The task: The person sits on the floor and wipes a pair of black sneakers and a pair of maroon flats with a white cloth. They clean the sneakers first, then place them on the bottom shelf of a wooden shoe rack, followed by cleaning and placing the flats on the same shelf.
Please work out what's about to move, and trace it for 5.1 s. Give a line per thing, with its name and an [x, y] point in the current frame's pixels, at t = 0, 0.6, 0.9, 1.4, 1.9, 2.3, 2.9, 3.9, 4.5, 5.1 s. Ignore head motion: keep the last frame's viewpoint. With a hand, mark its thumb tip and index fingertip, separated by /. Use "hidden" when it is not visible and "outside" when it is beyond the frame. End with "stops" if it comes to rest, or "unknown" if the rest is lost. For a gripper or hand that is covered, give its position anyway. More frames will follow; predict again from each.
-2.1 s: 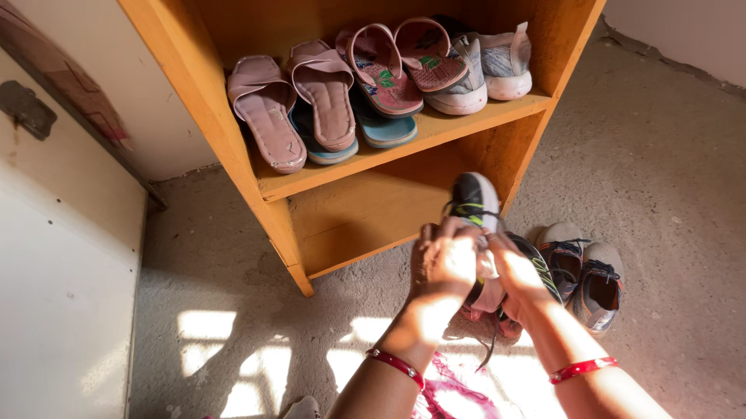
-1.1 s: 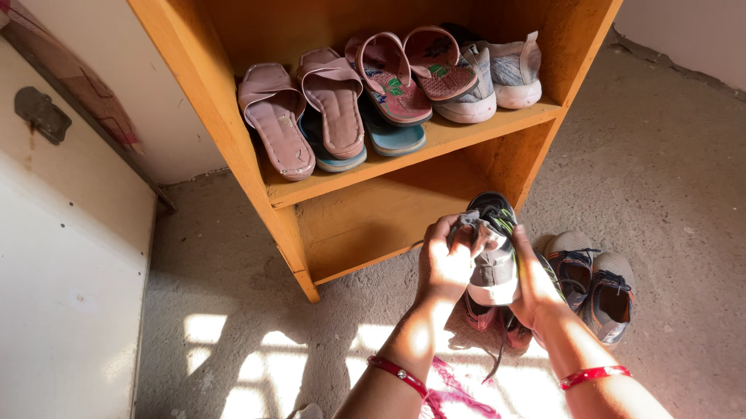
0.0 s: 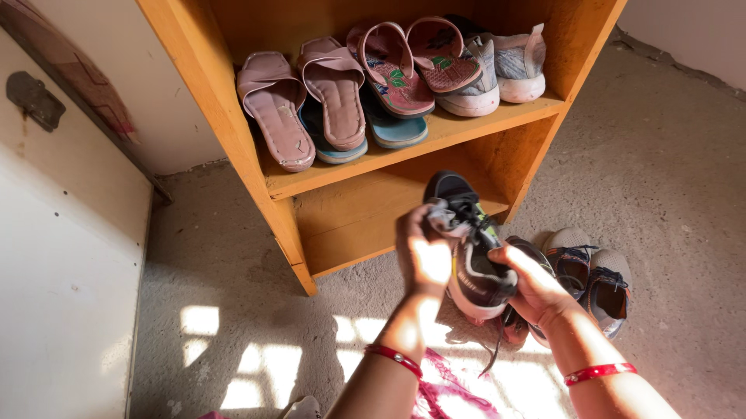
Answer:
black sneaker with neon stripes: [472, 247] [473, 243] [503, 228] [476, 248] [462, 272] [451, 273] [460, 256] [418, 283] [422, 288] [414, 285]
white cloth: [444, 219] [438, 220] [482, 241] [446, 227] [450, 218] [417, 223] [447, 241] [431, 278] [435, 276] [449, 257]
left hand: [451, 219]/[434, 201] [437, 219]/[430, 215] [477, 235]/[476, 242] [438, 225]/[434, 215] [444, 224]/[442, 211] [412, 220]/[405, 212] [464, 257]/[434, 236] [423, 281]/[421, 262] [427, 286]/[424, 264] [442, 270]/[440, 241]
right hand: [493, 249]/[476, 247] [503, 244]/[485, 246] [515, 228]/[498, 230] [485, 251]/[475, 239] [471, 291]/[464, 242] [472, 301]/[459, 251] [461, 267]/[481, 242] [432, 306]/[433, 301] [436, 309]/[436, 305] [455, 277]/[457, 272]

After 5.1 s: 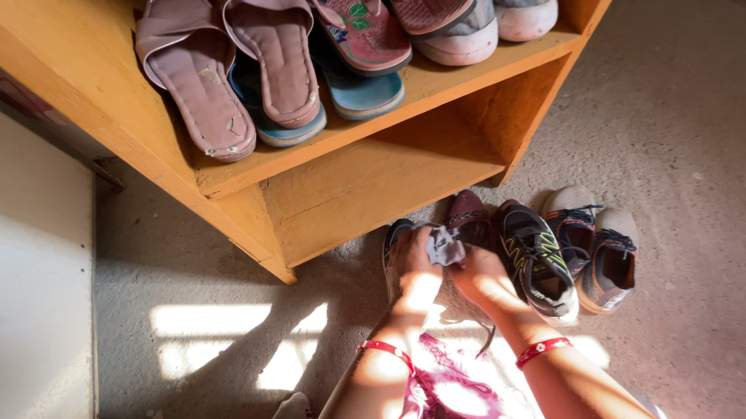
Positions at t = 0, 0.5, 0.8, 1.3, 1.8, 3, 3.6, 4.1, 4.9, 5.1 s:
black sneaker with neon stripes: [537, 262] [538, 253] [536, 251] [528, 224] [523, 241] [502, 338] [535, 318] [496, 262] [529, 229] [513, 225]
white cloth: [444, 246] [540, 274] [535, 272] [521, 242] [471, 243] [495, 227] [497, 271] [450, 234] [491, 234] [530, 252]
left hand: [436, 261]/[434, 227] [531, 282]/[527, 250] [538, 282]/[520, 252] [532, 257]/[504, 223] [480, 244]/[479, 232] [505, 259]/[508, 222] [503, 270]/[494, 278] [458, 225]/[452, 242] [500, 234]/[474, 238] [531, 261]/[526, 210]
right hand: [451, 266]/[453, 259] [534, 279]/[541, 245] [538, 279]/[537, 246] [541, 249]/[537, 214] [530, 220]/[556, 176] [480, 278]/[523, 215] [537, 246]/[562, 189] [501, 245]/[510, 208] [556, 217]/[513, 215] [533, 237]/[503, 223]

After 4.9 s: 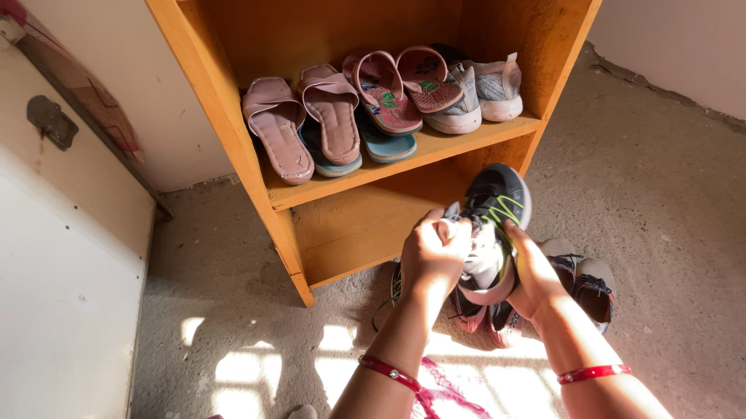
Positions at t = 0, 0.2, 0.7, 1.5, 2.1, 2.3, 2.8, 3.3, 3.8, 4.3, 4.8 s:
black sneaker with neon stripes: [492, 233] [482, 232] [447, 277] [460, 258] [488, 229] [468, 241] [480, 229] [476, 236] [516, 226] [518, 234] [513, 230]
white cloth: [462, 227] [481, 231] [427, 218] [467, 239] [500, 254] [467, 239] [489, 244] [478, 241] [506, 242] [514, 241] [506, 237]
left hand: [466, 226]/[452, 231] [482, 236]/[478, 206] [451, 229]/[442, 217] [472, 243]/[464, 225] [485, 260]/[492, 239] [468, 249]/[468, 218] [478, 251]/[474, 221] [460, 252]/[483, 237] [505, 273]/[520, 247] [510, 276]/[525, 248] [501, 248]/[500, 232]
right hand: [508, 223]/[483, 226] [496, 239]/[477, 233] [463, 259]/[449, 242] [479, 247]/[465, 238] [500, 237]/[505, 209] [477, 244]/[477, 211] [494, 235]/[494, 210] [490, 234]/[489, 208] [548, 227]/[510, 215] [533, 220]/[488, 225] [543, 220]/[508, 228]

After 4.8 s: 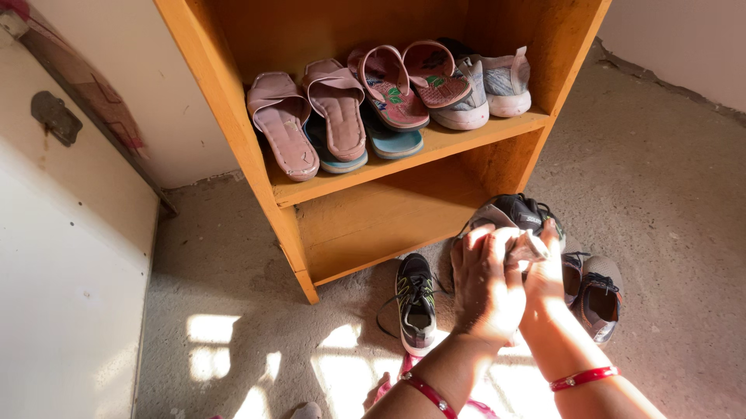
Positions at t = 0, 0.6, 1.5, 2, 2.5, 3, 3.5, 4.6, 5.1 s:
black sneaker with neon stripes: [519, 230] [495, 239] [496, 236] [487, 250] [491, 245] [473, 240] [467, 253] [455, 265] [455, 263]
white cloth: [513, 239] [487, 233] [476, 231] [492, 236] [488, 226] [427, 203] [473, 220] [410, 219] [424, 217]
left hand: [508, 250]/[507, 234] [481, 245]/[482, 222] [474, 236]/[470, 220] [474, 249]/[484, 225] [477, 237]/[478, 216] [433, 217]/[434, 204] [466, 248]/[473, 219] [422, 231]/[430, 224] [429, 228]/[434, 212]
right hand: [550, 221]/[513, 228] [528, 223]/[501, 224] [527, 239]/[509, 233] [495, 259]/[489, 222] [506, 243]/[496, 239] [503, 250]/[485, 229] [469, 275]/[474, 241] [467, 291]/[469, 202] [466, 283]/[456, 220]

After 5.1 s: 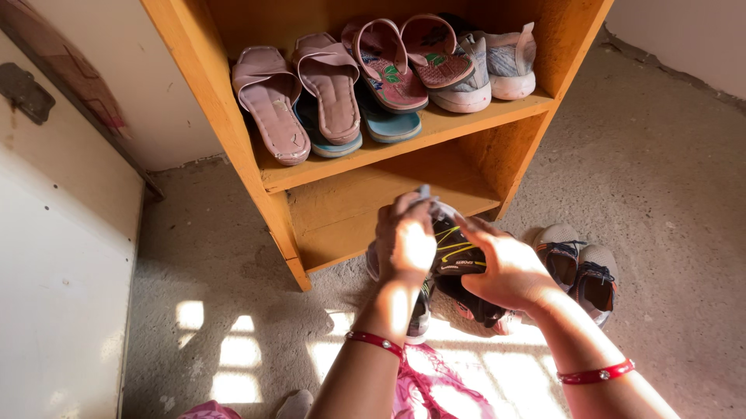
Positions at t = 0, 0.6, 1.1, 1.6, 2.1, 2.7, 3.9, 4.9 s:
black sneaker with neon stripes: [459, 256] [459, 249] [462, 253] [465, 242] [478, 239] [479, 233] [491, 230] [520, 220]
white cloth: [427, 206] [414, 198] [400, 196] [407, 195] [423, 193] [429, 202] [456, 224] [497, 237]
left hand: [432, 218]/[438, 201] [424, 215]/[431, 199] [408, 204]/[408, 188] [422, 193]/[413, 177] [435, 196]/[427, 180] [439, 203]/[435, 188] [458, 218]/[458, 202] [491, 229]/[489, 212]
right hand: [470, 277]/[461, 210] [473, 258]/[456, 221] [480, 253]/[460, 226] [498, 237]/[474, 217] [511, 226]/[497, 228] [512, 225]/[494, 227] [518, 219]/[503, 220] [544, 212]/[527, 210]

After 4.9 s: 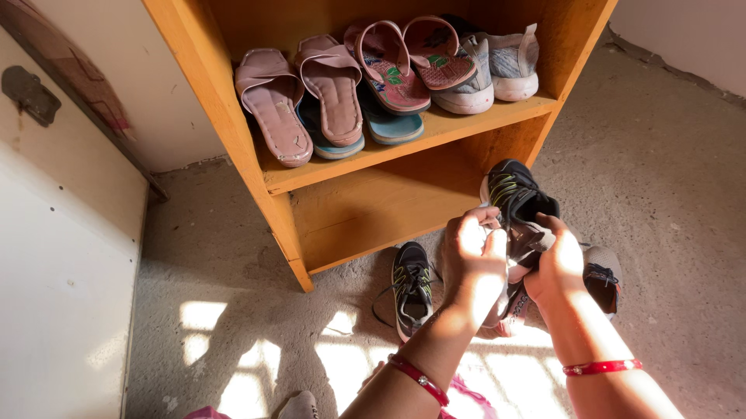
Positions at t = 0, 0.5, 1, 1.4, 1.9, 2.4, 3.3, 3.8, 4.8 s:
black sneaker with neon stripes: [519, 221] [512, 219] [493, 225] [503, 219] [509, 214] [486, 213] [474, 239] [467, 256] [465, 281]
white cloth: [495, 239] [494, 239] [473, 225] [491, 230] [457, 210] [465, 217] [467, 217] [444, 209] [438, 212]
left hand: [490, 231]/[488, 213] [486, 228]/[485, 215] [478, 219]/[465, 205] [526, 265]/[504, 222] [498, 231]/[478, 196] [505, 238]/[504, 215] [464, 225]/[477, 219] [454, 219]/[462, 207] [445, 223]/[456, 209]
right hand: [542, 214]/[526, 212] [537, 214]/[520, 214] [520, 217]/[507, 216] [554, 211]/[524, 204] [537, 210]/[503, 203] [508, 225]/[489, 222] [482, 234]/[473, 211] [461, 256]/[461, 223] [458, 272]/[463, 232]

